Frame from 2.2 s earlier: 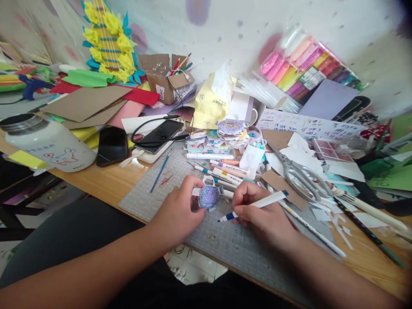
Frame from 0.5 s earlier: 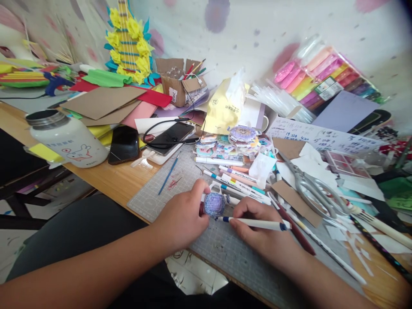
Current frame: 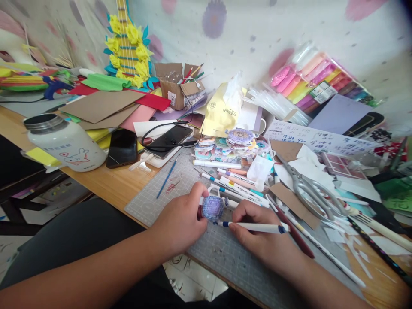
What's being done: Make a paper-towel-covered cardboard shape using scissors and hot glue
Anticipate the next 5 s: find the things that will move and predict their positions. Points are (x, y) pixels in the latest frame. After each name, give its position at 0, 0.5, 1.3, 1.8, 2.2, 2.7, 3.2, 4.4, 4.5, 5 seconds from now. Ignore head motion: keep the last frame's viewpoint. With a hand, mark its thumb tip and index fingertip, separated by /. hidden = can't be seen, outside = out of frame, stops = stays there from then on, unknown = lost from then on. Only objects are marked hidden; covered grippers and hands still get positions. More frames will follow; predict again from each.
purple and blue decorated cardboard shape: (212, 208) (212, 207) (213, 208) (213, 207) (213, 208) (212, 207) (212, 207) (225, 211) (226, 209) (237, 228)
white marker with dark blue ends: (252, 227) (254, 223) (255, 222) (255, 224) (255, 224) (254, 224) (253, 225) (275, 209) stops
left hand: (202, 216)/(207, 199) (201, 217)/(207, 199) (201, 217)/(207, 199) (201, 217)/(207, 199) (201, 218)/(207, 199) (201, 217)/(207, 199) (202, 217)/(208, 198) (220, 223)/(210, 199) (220, 224)/(211, 200) (222, 204)/(225, 201)
right hand: (233, 223)/(238, 229) (233, 220)/(239, 226) (235, 219)/(241, 225) (235, 221)/(241, 227) (233, 220)/(240, 226) (232, 220)/(238, 226) (231, 222)/(236, 228) (248, 203)/(254, 198) (245, 205)/(253, 197) (242, 209)/(250, 202)

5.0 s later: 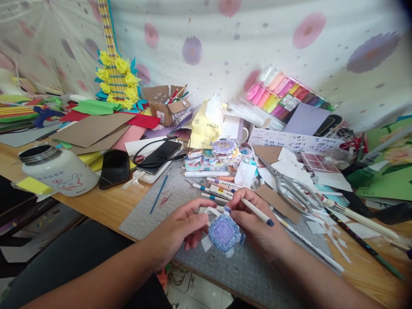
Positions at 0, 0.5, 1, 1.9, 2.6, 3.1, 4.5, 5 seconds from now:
purple and blue decorated cardboard shape: (224, 233) (207, 230) (204, 226) stops
white marker with dark blue ends: (254, 209) (259, 206) (243, 234) (242, 238) (242, 236) (242, 236) (243, 231) (242, 231)
left hand: (208, 212)/(213, 209) (205, 217)/(196, 223) (202, 215)/(196, 221) stops
right hand: (227, 214)/(234, 207) (248, 197)/(228, 198) (223, 239)/(229, 243) (223, 240)/(228, 245) (223, 239)/(230, 244) (224, 240)/(229, 245) (224, 233)/(231, 240) (223, 235)/(230, 242)

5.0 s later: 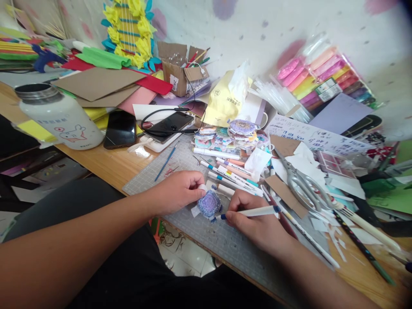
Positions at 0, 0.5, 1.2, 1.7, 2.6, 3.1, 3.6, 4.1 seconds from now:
purple and blue decorated cardboard shape: (209, 203) (209, 203) (210, 203) (218, 193) (212, 195) stops
white marker with dark blue ends: (249, 213) (250, 213) (247, 219) (285, 195) (248, 216) (243, 220) stops
left hand: (207, 192)/(200, 196) (207, 192)/(200, 195) (208, 192)/(201, 194) (210, 190)/(198, 189) (203, 200)/(195, 204) (202, 204)/(196, 208) stops
right hand: (228, 213)/(235, 220) (230, 214)/(237, 220) (227, 219)/(234, 226) (265, 178)/(260, 172) (226, 212)/(230, 217) (223, 216)/(227, 221) stops

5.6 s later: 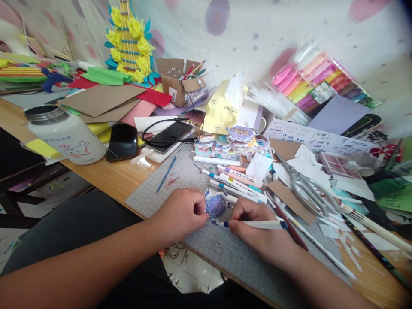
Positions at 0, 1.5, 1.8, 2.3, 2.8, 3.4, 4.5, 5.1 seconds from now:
white marker with dark blue ends: (254, 224) (253, 223) (252, 224) (286, 215) (281, 204) (281, 221) (246, 226) (266, 180)
left hand: (205, 214)/(199, 218) (205, 214)/(199, 218) (205, 214)/(200, 219) (203, 215)/(194, 215) (197, 181)/(199, 174) (203, 193)/(207, 174) (194, 175)/(191, 198) (200, 193)/(202, 189)
right hand: (230, 221)/(237, 228) (232, 220)/(239, 227) (231, 220)/(239, 228) (254, 204)/(260, 212) (259, 191)/(261, 194) (273, 210)/(272, 213) (235, 232)/(242, 230) (275, 172)/(274, 166)

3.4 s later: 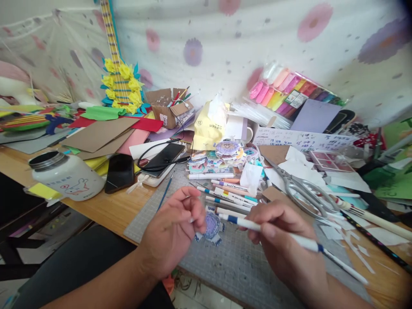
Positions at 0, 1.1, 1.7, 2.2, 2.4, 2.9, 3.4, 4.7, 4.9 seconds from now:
purple and blue decorated cardboard shape: (210, 226) (210, 226) (210, 223) (200, 233) (217, 250) (229, 244) stops
white marker with dark blue ends: (270, 231) (239, 241) (260, 188) (261, 189) (261, 189) (272, 189) (262, 217) (260, 242) (261, 243)
left hand: (193, 214)/(196, 195) (181, 198)/(181, 221) (197, 212)/(199, 207) (198, 212)/(193, 217) (221, 227)/(213, 228) (206, 196)/(210, 193) (230, 223)/(231, 221) (219, 255)/(220, 234) (219, 252)/(221, 235)
right hand: (259, 222)/(260, 224) (226, 249)/(234, 247) (266, 179)/(264, 173) (264, 183)/(257, 179) (277, 175)/(268, 174) (266, 187)/(259, 180) (256, 219)/(249, 212) (232, 233)/(244, 243) (233, 234)/(244, 244)

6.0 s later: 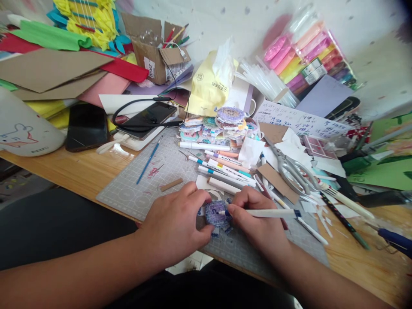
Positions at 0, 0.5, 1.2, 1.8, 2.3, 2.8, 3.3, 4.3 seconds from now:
white marker with dark blue ends: (263, 213) (263, 212) (262, 211) (261, 212) (266, 211) (267, 205) (262, 214) (264, 209)

